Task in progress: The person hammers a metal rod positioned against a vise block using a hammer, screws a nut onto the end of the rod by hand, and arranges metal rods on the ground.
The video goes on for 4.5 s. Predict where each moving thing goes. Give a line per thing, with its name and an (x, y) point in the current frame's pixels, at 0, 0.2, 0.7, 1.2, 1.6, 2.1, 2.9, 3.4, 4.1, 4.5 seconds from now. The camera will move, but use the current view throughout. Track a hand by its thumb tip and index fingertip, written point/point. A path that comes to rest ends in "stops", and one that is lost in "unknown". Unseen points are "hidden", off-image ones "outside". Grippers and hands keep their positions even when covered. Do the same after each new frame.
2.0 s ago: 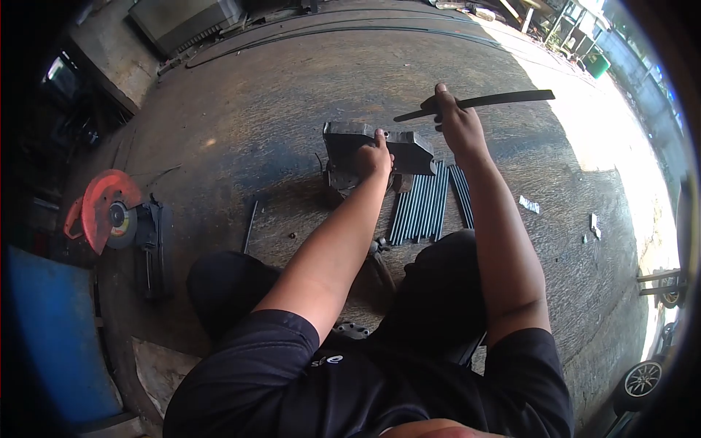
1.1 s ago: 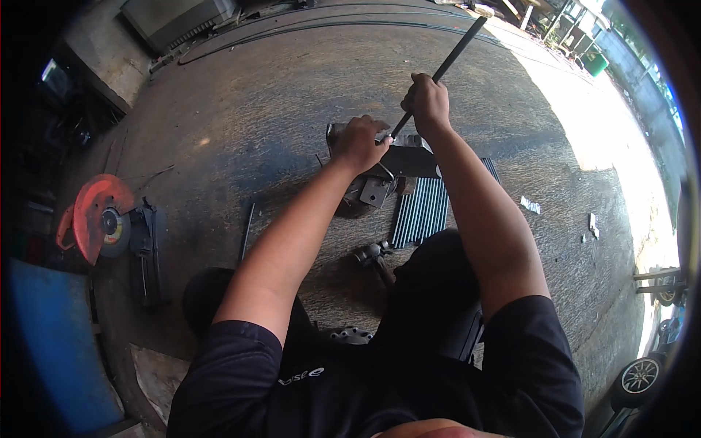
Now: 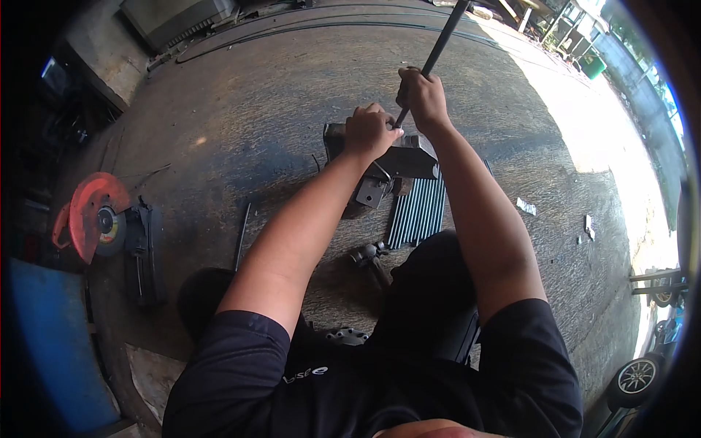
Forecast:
left hand: (400, 138)/(391, 127) (396, 147)/(388, 131) (369, 126)/(372, 110) (321, 148)/(330, 133) (313, 154)/(325, 141) (309, 157)/(321, 146) (313, 162)/(324, 152) (314, 165)/(323, 157) (315, 168)/(325, 160) (329, 164)/(340, 155)
right hand: (402, 72)/(400, 87) (401, 83)/(400, 99) (404, 82)/(405, 97) (395, 83)/(398, 97) (406, 67)/(408, 82) (404, 85)/(406, 100) (410, 77)/(414, 89) (402, 88)/(408, 102) (403, 70)/(406, 73) (424, 41)/(416, 57)

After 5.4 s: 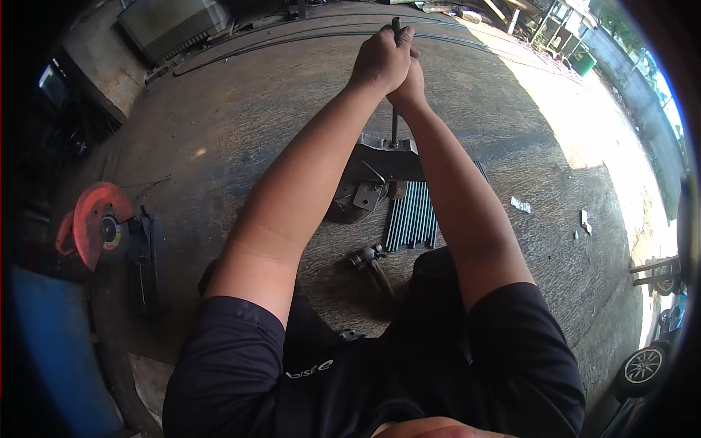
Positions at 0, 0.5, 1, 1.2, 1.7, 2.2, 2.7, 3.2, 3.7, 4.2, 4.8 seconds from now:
dark steel rod: (395, 83) (396, 84) (394, 87) (399, 85) (408, 91) (404, 87) (408, 88) (403, 87) (402, 86) (403, 86) (325, 88)
ball-peen hammer: (375, 268) (375, 268) (375, 268) (375, 268) (385, 269) (514, 82) (518, 0) outside outside (494, 112) (397, 251)
left hand: (409, 29)/(404, 45) (413, 26)/(408, 40) (407, 30)/(405, 41) (417, 35)/(414, 45) (436, 38)/(429, 52) (424, 38)/(420, 50) (431, 40)/(424, 51) (426, 36)/(419, 50) (423, 37)/(415, 49) (416, 79)/(408, 85) (324, 70)/(332, 79)
right hand: (373, 62)/(378, 60) (384, 80)/(395, 72) (369, 278)/(379, 270) (373, 280)/(379, 275) (365, 269)/(362, 263) (503, 120)/(506, 85) (490, 7)/outside (485, 2)/outside outside (481, 111)/(484, 109) (381, 247)/(389, 254)

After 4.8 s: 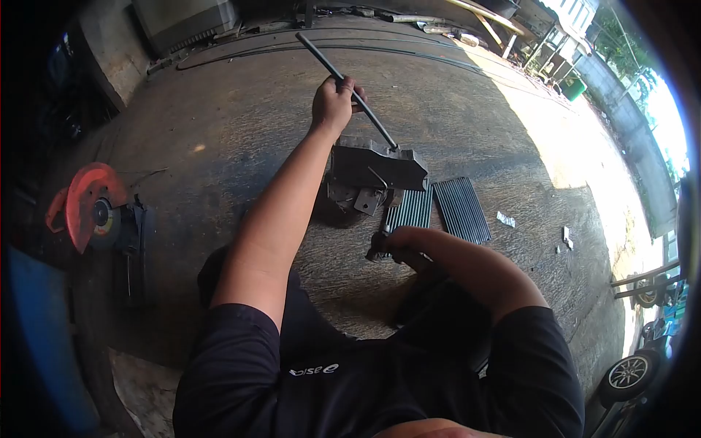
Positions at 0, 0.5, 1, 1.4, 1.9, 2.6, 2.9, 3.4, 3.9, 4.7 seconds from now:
dark steel rod: (350, 93) (305, 112) (288, 116) (270, 113) (265, 107) (260, 97) (254, 91) (263, 95) (274, 93) (249, 88)
ball-peen hammer: (396, 252) (359, 278) (352, 289) stops
steel hex nut: (394, 150) (371, 125) (336, 127) hidden hidden hidden hidden hidden hidden (356, 127)
left hand: (352, 77)/(357, 87) (277, 101)/(285, 102) (260, 103)/(268, 102) (236, 86)/(251, 91) (230, 82)/(245, 86) (214, 63)/(234, 69) (208, 65)/(226, 67) (213, 64)/(234, 67) (226, 54)/(242, 65) (171, 73)/(206, 68)
right hand: (380, 248)/(387, 255) (347, 280)/(350, 258) (323, 236)/(327, 245) (341, 134)/(326, 170) (322, 139)/(335, 148) (356, 120)/(340, 156) (353, 118)/(340, 154) (353, 120)/(343, 152) (353, 127)/(346, 152) (363, 113)/(333, 127)

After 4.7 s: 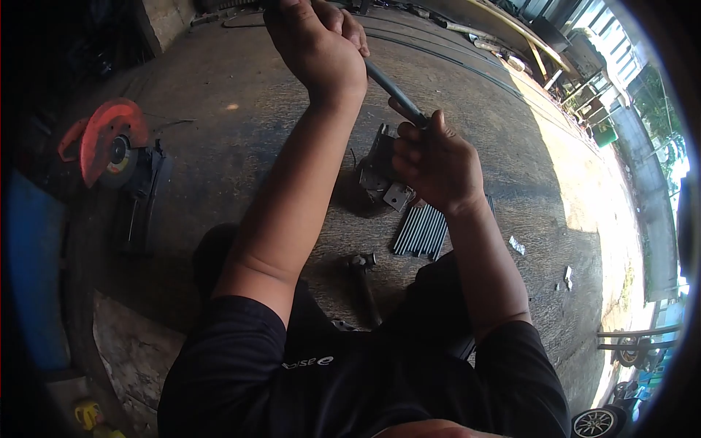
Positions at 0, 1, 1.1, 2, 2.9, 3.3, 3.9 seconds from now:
left hand: (270, 5)/(309, 14) outside/(328, 12) outside/(325, 10) outside/(323, 7) outside/(311, 7) outside/(312, 9) (300, 2)/(316, 10)
right hand: (442, 111)/(413, 115) (430, 118)/(417, 130) (430, 117)/(420, 127) (431, 118)/(422, 133) (418, 130)/(428, 121) (408, 133)/(427, 130) (405, 136)/(434, 132)

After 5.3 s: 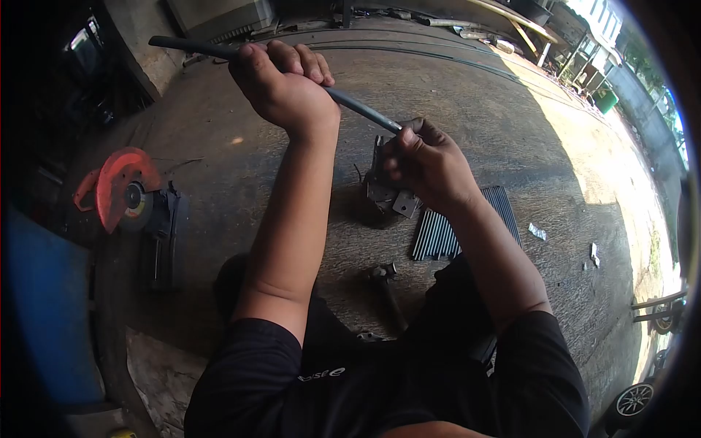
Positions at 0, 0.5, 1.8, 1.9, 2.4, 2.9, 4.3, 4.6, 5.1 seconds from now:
dark steel rod: (290, 74) (287, 75) (286, 75) (284, 75) (287, 74) (288, 73) (305, 86) (316, 145) (288, 206)
left hand: (245, 47)/(267, 52) (236, 51)/(257, 49) (240, 47)/(261, 52) (236, 48)/(257, 51) (238, 49)/(258, 49) (244, 49)/(261, 49) (275, 51)/(287, 61) (298, 116)/(311, 121) (286, 191)/(286, 196)
right hand: (407, 128)/(400, 135) (400, 130)/(397, 132) (392, 140)/(400, 122) (403, 129)/(399, 120) (397, 135)/(406, 122) (397, 132)/(400, 128) (405, 132)/(395, 135) (336, 168)/(349, 174) (299, 233)/(309, 233)

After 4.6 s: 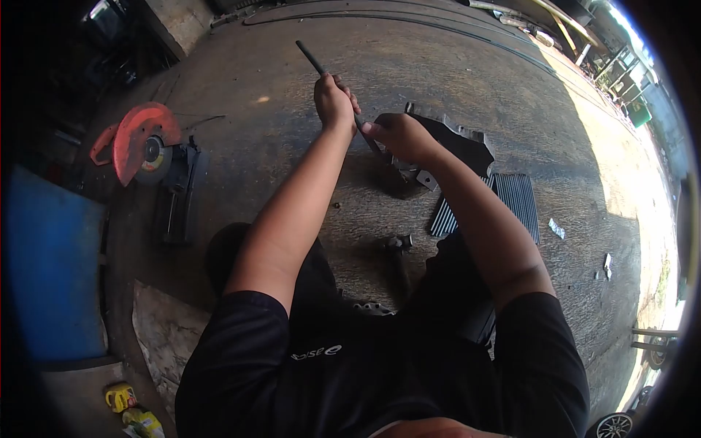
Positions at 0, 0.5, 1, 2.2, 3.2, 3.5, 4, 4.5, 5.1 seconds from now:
dark steel rod: (344, 103) (312, 167) (334, 177) (489, 225) (484, 216) stops
dark steel rod: hidden hidden hidden (482, 207) (482, 207) (482, 207) (482, 207) (487, 206) (513, 207)
left hand: (327, 72)/(340, 79) (308, 150)/(308, 155) (330, 159)/(331, 164) (497, 213)/(489, 213) (498, 198)/(489, 200) (495, 196)/(489, 199) (493, 198)/(487, 201) (500, 200)/(493, 201) (518, 201)/(512, 200)
right hand: (363, 127)/(376, 135) (318, 192)/(328, 194) (339, 199)/(348, 200) (503, 240)/(503, 242) (498, 205)/(500, 209) (502, 208)/(499, 212) (505, 197)/(510, 198) (531, 198)/(537, 201) (535, 204)/(539, 208)

